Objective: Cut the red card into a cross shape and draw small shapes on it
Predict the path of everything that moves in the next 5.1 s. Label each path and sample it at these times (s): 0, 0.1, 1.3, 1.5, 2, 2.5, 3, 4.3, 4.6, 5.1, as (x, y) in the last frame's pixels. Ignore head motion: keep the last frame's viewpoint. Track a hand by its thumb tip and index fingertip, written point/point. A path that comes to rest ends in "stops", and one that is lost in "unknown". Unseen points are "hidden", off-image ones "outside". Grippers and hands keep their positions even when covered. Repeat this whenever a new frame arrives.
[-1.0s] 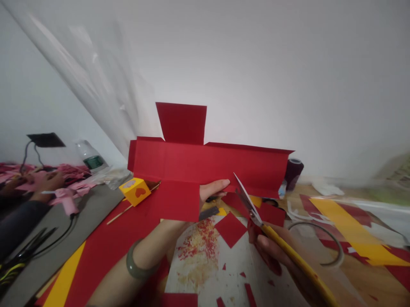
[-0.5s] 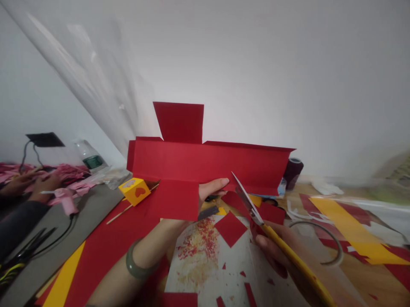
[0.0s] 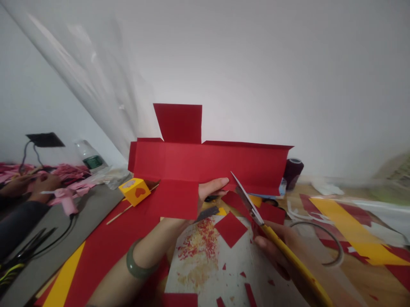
red cross-shaped card: (204, 164) (204, 164) (233, 193) (246, 193) (281, 186) (241, 138) (271, 156) (277, 158) stops
yellow-handled scissors: (261, 224) (261, 224) (295, 212) (289, 214) (342, 215) (266, 224) stops
left hand: (225, 178)/(227, 180) (225, 178)/(226, 180) (220, 210)/(216, 201) (242, 199)/(238, 198) (275, 233)/(268, 203) (204, 159)/(203, 158) (223, 178)/(225, 179) (224, 179)/(225, 177) (225, 179)/(223, 171) (226, 179)/(222, 169)
right hand: (246, 238)/(272, 259) (246, 238)/(270, 258) (256, 216)/(263, 211) (255, 215)/(264, 218) (280, 203)/(287, 211) (244, 231)/(254, 237) (253, 234)/(256, 248) (250, 236)/(260, 248) (245, 237)/(260, 246) (243, 237)/(262, 247)

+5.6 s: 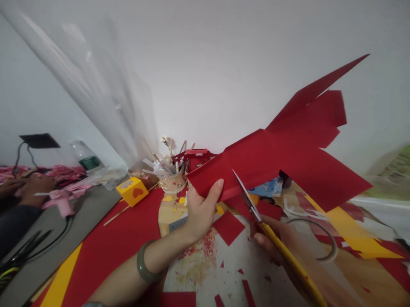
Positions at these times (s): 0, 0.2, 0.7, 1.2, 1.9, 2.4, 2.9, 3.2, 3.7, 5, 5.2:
red cross-shaped card: (270, 152) (269, 151) (269, 154) (253, 147) (250, 150) (251, 149) (250, 147) (239, 130) (240, 166) (263, 168) (264, 169)
left hand: (220, 177)/(220, 169) (220, 177)/(217, 167) (226, 182)/(223, 182) (227, 185)/(227, 209) (231, 190)/(230, 211) (231, 189)/(231, 212) (229, 187)/(233, 211) (211, 165)/(209, 165) (217, 164)/(213, 163) (224, 171)/(218, 171) (224, 171)/(218, 170)
right hand: (250, 231)/(260, 244) (247, 230)/(260, 243) (252, 232)/(257, 244) (258, 230)/(249, 241) (255, 231)/(256, 243) (253, 230)/(260, 243) (252, 233)/(264, 244) (261, 223)/(255, 237) (243, 235)/(261, 251) (247, 231)/(248, 236) (242, 234)/(258, 246)

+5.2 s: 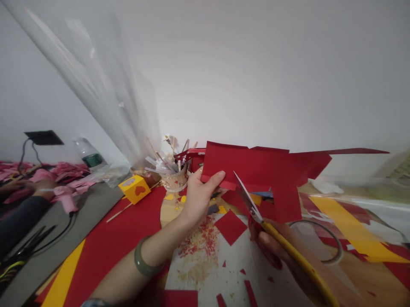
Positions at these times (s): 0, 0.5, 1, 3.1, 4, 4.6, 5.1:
red cross-shaped card: (270, 169) (268, 167) (265, 163) (203, 158) (194, 159) (198, 162) (203, 172)
yellow-handled scissors: (261, 223) (262, 222) (261, 224) (291, 216) (278, 208) (279, 208) (283, 206)
left hand: (228, 170)/(222, 170) (227, 168)/(221, 169) (224, 166)/(215, 167) (232, 178)/(223, 170) (224, 170)/(211, 171) (228, 174)/(216, 175) (234, 181)/(223, 193)
right hand: (245, 234)/(261, 247) (246, 236)/(266, 249) (246, 237)/(260, 249) (261, 210)/(270, 211) (258, 210)/(261, 216) (262, 209)/(260, 213) (265, 210)/(279, 227)

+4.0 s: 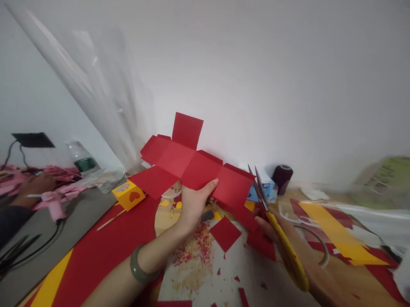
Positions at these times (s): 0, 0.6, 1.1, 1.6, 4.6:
red cross-shaped card: (191, 165) (195, 169) (199, 179) (199, 180) (191, 244)
yellow-handled scissors: (269, 213) (271, 213) (274, 212) (276, 211) (260, 218)
left hand: (219, 177)/(207, 177) (223, 181)/(212, 181) (229, 187)/(218, 199) (228, 189)/(221, 204) (214, 190)/(228, 180)
right hand: (251, 215)/(254, 222) (254, 215)/(253, 219) (258, 215)/(270, 232) (259, 219)/(270, 228) (244, 223)/(256, 239)

